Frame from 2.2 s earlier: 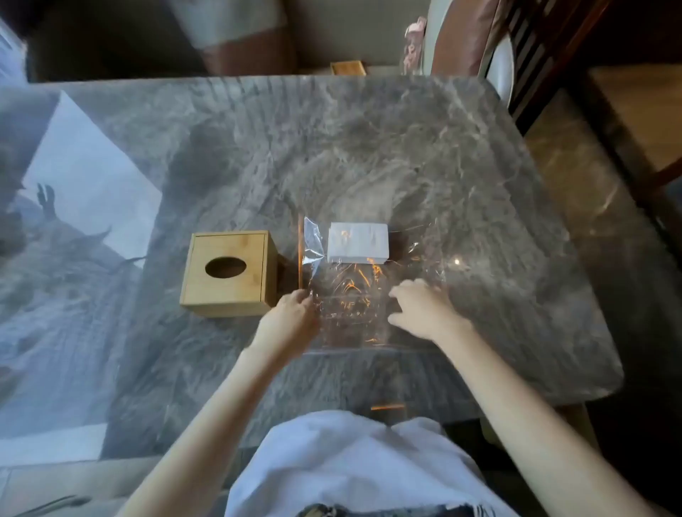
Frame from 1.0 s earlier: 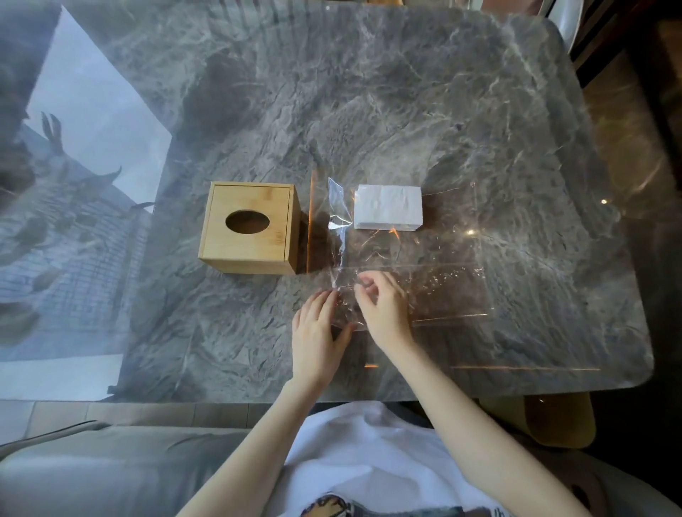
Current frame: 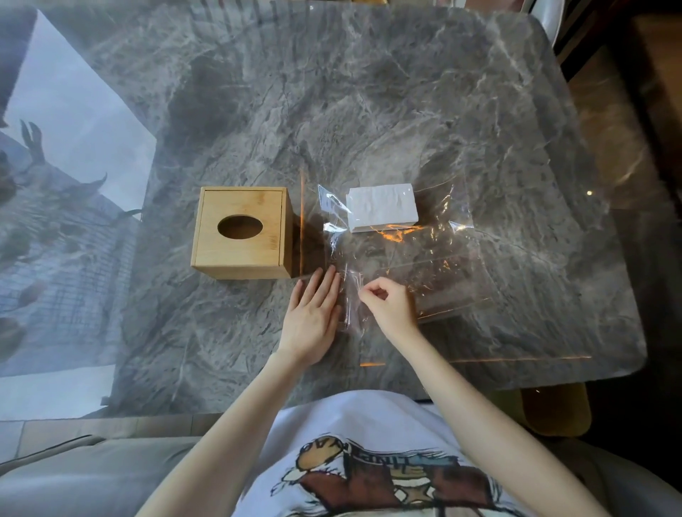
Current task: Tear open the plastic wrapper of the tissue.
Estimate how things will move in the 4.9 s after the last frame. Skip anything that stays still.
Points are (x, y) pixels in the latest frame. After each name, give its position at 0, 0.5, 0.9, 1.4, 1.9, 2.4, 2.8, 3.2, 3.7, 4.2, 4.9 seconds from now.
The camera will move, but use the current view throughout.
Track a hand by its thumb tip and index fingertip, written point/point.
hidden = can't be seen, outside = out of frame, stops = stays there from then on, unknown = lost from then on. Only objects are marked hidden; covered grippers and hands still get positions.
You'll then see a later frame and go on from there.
clear plastic wrapper: (403, 254) (400, 256) (402, 254) (401, 251) (401, 251) (409, 252) (404, 248) (400, 244) (413, 249) (417, 266) (412, 273)
left hand: (337, 304)/(337, 272) (342, 304)/(337, 270) (388, 312)/(382, 273) (397, 309)/(400, 275) (405, 296)/(396, 259) (440, 300)/(422, 255) (451, 308)/(446, 261) (451, 315)/(448, 255) (456, 291)/(446, 255) (450, 291)/(444, 256) (439, 299)/(446, 254)
right hand: (360, 294)/(358, 297) (381, 337)/(388, 344) (387, 316)/(393, 318) (404, 271)/(403, 277) (429, 295)/(433, 303) (438, 315)/(441, 323) (456, 259)/(458, 266) (459, 262)/(459, 265) (503, 299)/(506, 299) (503, 375)/(500, 382) (511, 347)/(503, 354)

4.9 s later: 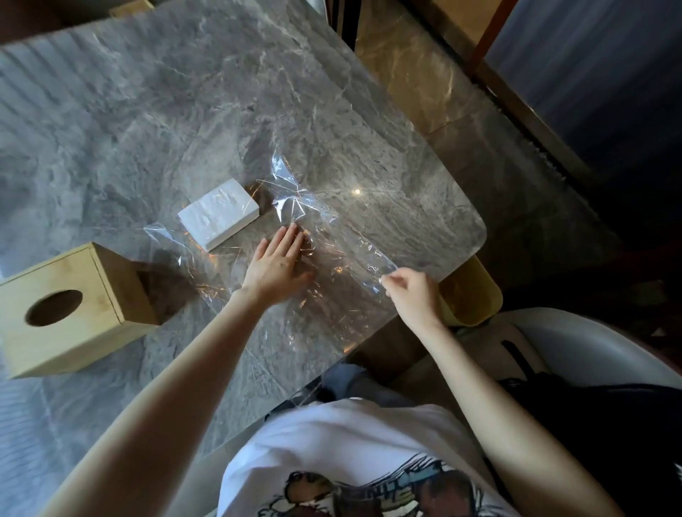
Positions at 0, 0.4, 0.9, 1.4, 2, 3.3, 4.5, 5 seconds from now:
clear plastic wrapper: (275, 259) (275, 258) (259, 261) (245, 259) (238, 247) (238, 236) (256, 251) (246, 240)
white tissue stack: (218, 214) (218, 214) (218, 214) (218, 214) (201, 204) (212, 201) (234, 228) (240, 238)
left hand: (313, 269)/(300, 226) (282, 280)/(253, 245) (244, 285)/(209, 264) (220, 279)/(187, 252) (139, 227)/(137, 230) (131, 215)/(144, 214) (168, 249)/(176, 250) (153, 246)/(164, 242)
right hand: (383, 277)/(381, 286) (313, 256)/(305, 223) (289, 263)/(288, 230) (268, 253)/(266, 222) (276, 173)/(285, 164) (292, 164)/(285, 160) (298, 193)/(296, 196) (304, 182)/(298, 183)

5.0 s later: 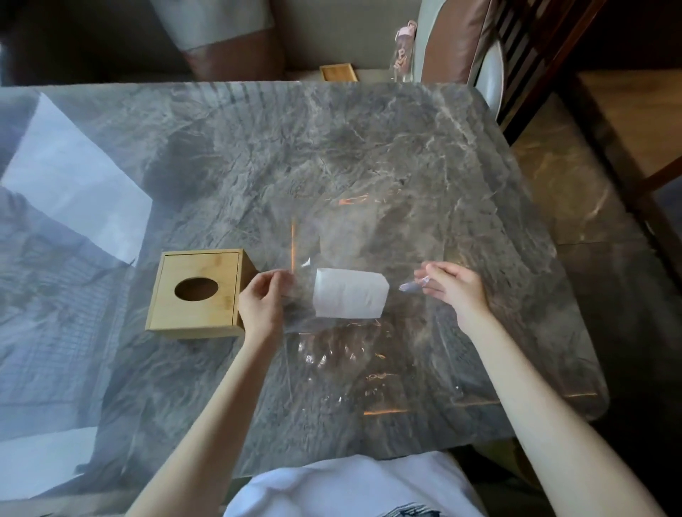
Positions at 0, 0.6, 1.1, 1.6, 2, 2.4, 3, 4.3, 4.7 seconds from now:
clear plastic wrapper: (355, 298) (359, 303) (361, 308) (362, 313) (361, 310) (348, 297) (356, 302) (348, 300) (343, 296)
white tissue stack: (350, 293) (347, 307) (347, 307) (354, 310) (351, 328) (349, 318) (347, 322) (342, 323) (338, 323)
left hand: (283, 273)/(292, 274) (287, 265)/(291, 262) (293, 296)/(292, 301) (292, 286)/(295, 290) (283, 288)/(289, 285) (288, 317)/(282, 308) (289, 319)/(290, 316) (277, 323)/(284, 314) (236, 295)/(242, 295)
right hand: (428, 268)/(421, 267) (420, 270)/(417, 272) (412, 292)/(410, 295) (428, 283)/(424, 284) (424, 280)/(419, 281) (418, 301)/(415, 297) (415, 307)/(409, 303) (410, 306)/(406, 302) (392, 269)/(394, 262)

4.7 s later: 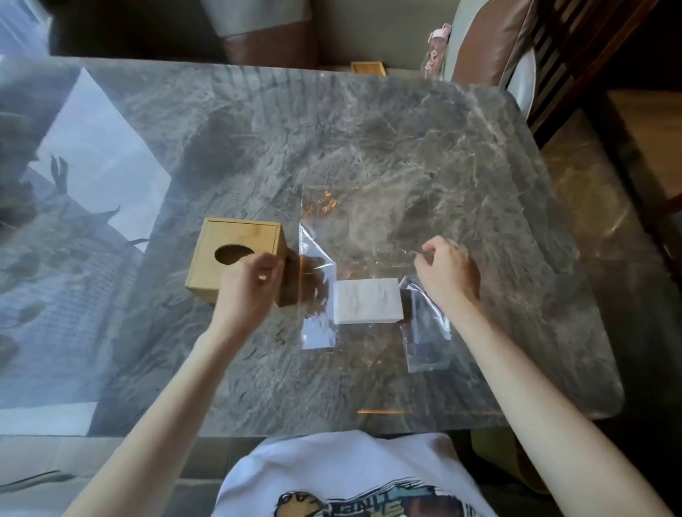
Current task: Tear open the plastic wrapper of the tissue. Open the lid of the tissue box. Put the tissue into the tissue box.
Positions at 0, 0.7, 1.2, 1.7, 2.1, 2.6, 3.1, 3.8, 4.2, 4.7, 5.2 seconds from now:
white tissue stack: (368, 301) (368, 301) (368, 301) (368, 301) (368, 301) (368, 301) (368, 301) (368, 301) (368, 302) (364, 304) (381, 353)
wooden tissue box with hinged lid: (234, 259) (241, 261) (246, 266) (242, 272) (240, 270) (243, 264) stops
left hand: (278, 260)/(282, 262) (221, 295)/(204, 233) (231, 298)/(207, 247) (216, 295)/(210, 237) (217, 216)/(211, 237) (229, 186)/(210, 230) (246, 201)/(223, 236) (343, 356)/(323, 303) (343, 356)/(315, 304) (342, 356)/(315, 304) (344, 364)/(317, 305)
right hand: (424, 251)/(425, 246) (248, 299)/(268, 229) (257, 300)/(270, 234) (250, 294)/(272, 241) (255, 217)/(294, 240) (253, 186)/(282, 229) (306, 205)/(306, 220) (400, 370)/(403, 352) (389, 324)/(405, 304) (367, 309)/(381, 315) (399, 355)/(399, 353)

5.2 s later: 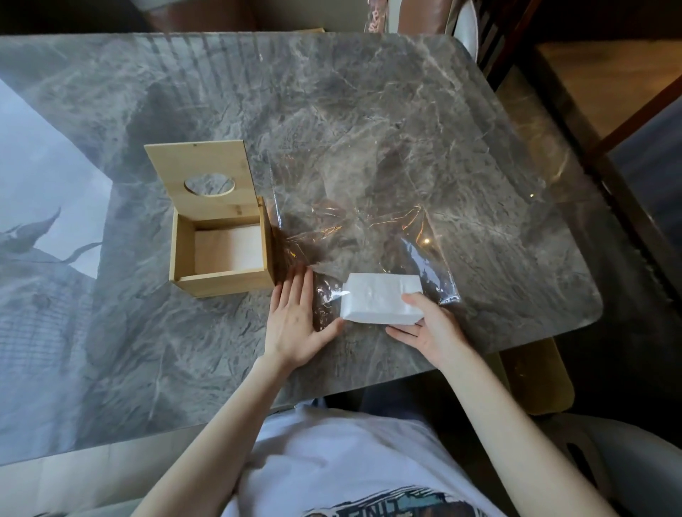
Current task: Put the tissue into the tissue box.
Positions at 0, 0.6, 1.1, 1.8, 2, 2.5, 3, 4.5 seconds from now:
clear plastic wrapper: (360, 235) (346, 217) stops
white tissue stack: (382, 298) (343, 249) (260, 230) (214, 226) (218, 234) (224, 245) (224, 248) (227, 251)
left hand: (347, 317)/(307, 267) (262, 238)/(325, 260) (251, 237)/(257, 220) (193, 214)/(179, 249) (199, 226)/(196, 243) (209, 236)/(198, 258) (199, 237)/(193, 248) (190, 263)/(197, 244)
right hand: (399, 299)/(398, 298) (370, 235)/(363, 233) (281, 208)/(269, 216) (243, 202)/(254, 231) (245, 209)/(259, 226) (232, 222)/(260, 220) (239, 231)/(261, 227) (259, 254)/(264, 238)

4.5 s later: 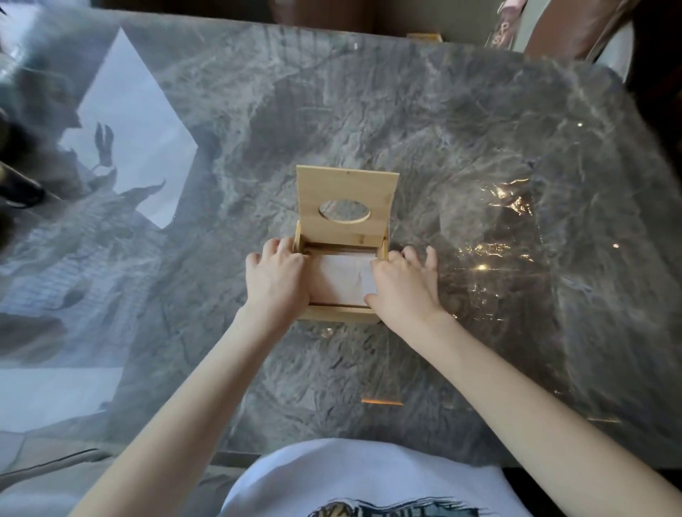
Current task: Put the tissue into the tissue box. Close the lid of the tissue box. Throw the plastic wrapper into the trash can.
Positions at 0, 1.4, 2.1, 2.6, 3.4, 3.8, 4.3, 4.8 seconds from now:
wooden tissue box with hinged lid: (342, 261) (342, 261) (342, 269) (343, 281) (338, 274) stops
left hand: (299, 282)/(306, 262) (311, 245)/(310, 232) (303, 209)/(302, 196) (302, 285)/(302, 270) (329, 285)/(317, 298) (439, 240)/(434, 219) (432, 277)/(426, 246) (427, 280)/(423, 284)
right hand: (372, 290)/(377, 271) (378, 244)/(382, 227) (383, 224)/(391, 205) (379, 283)/(381, 266) (393, 294)/(386, 296) (535, 246)/(520, 232) (524, 288)/(522, 256) (528, 287)/(528, 283)

